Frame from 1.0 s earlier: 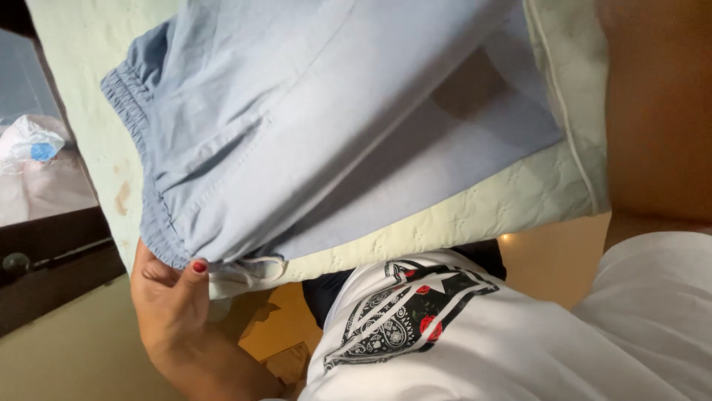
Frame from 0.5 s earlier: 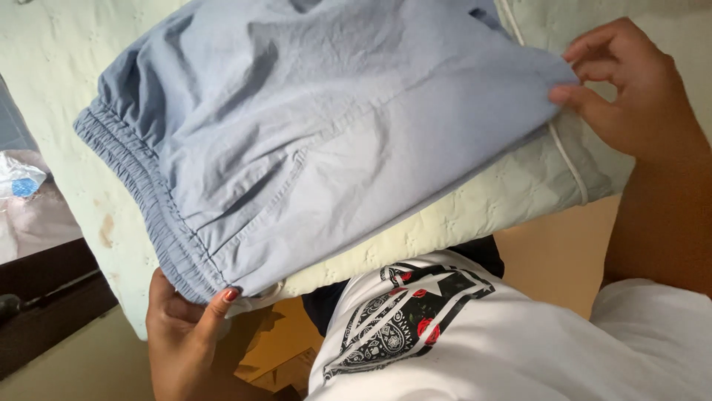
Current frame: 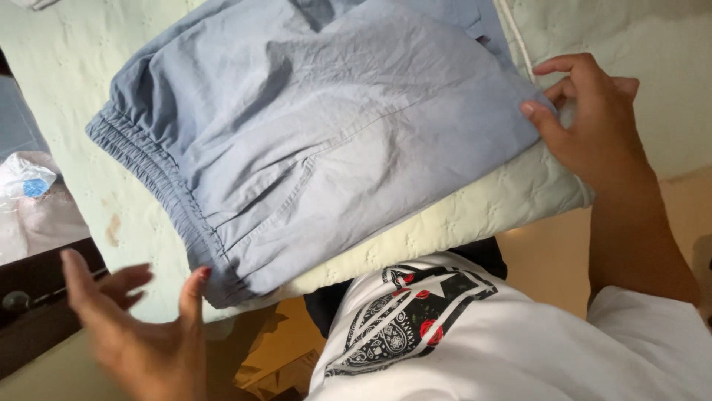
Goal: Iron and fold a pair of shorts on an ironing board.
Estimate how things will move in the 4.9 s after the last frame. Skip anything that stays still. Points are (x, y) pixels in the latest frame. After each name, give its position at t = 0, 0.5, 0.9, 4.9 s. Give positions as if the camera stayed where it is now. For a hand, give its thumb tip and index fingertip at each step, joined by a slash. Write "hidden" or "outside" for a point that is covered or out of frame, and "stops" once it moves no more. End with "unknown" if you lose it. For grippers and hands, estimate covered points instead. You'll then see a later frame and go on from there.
light blue shorts: (323, 128) (319, 107) (321, 91) (333, 100)
left hand: (212, 268)/(79, 252) (472, 83)/(517, 72) (487, 73)/(504, 72) outside
right hand: (527, 112)/(542, 74) (523, 93)/(521, 65) (497, 101)/(514, 86) unknown

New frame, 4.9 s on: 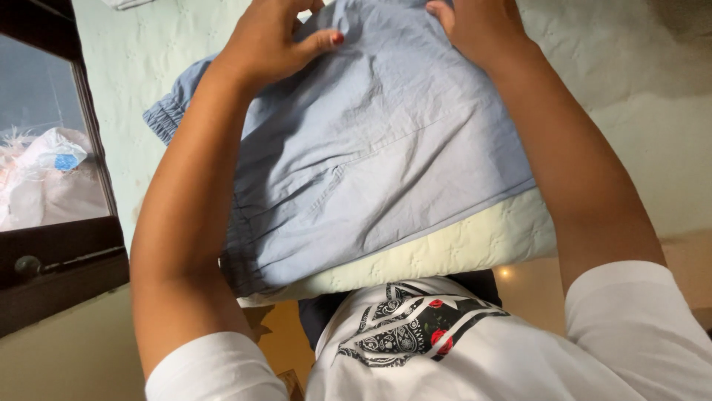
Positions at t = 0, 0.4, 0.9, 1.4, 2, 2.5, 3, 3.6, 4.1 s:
left hand: (343, 37)/(321, 17) (288, 26)/(273, 30) (275, 12)/(255, 31) (227, 32)/(199, 55) (153, 101)/(148, 146) (198, 66)/(184, 75) (181, 43)/(150, 58) (298, 111)/(267, 49) (221, 157)/(168, 147)

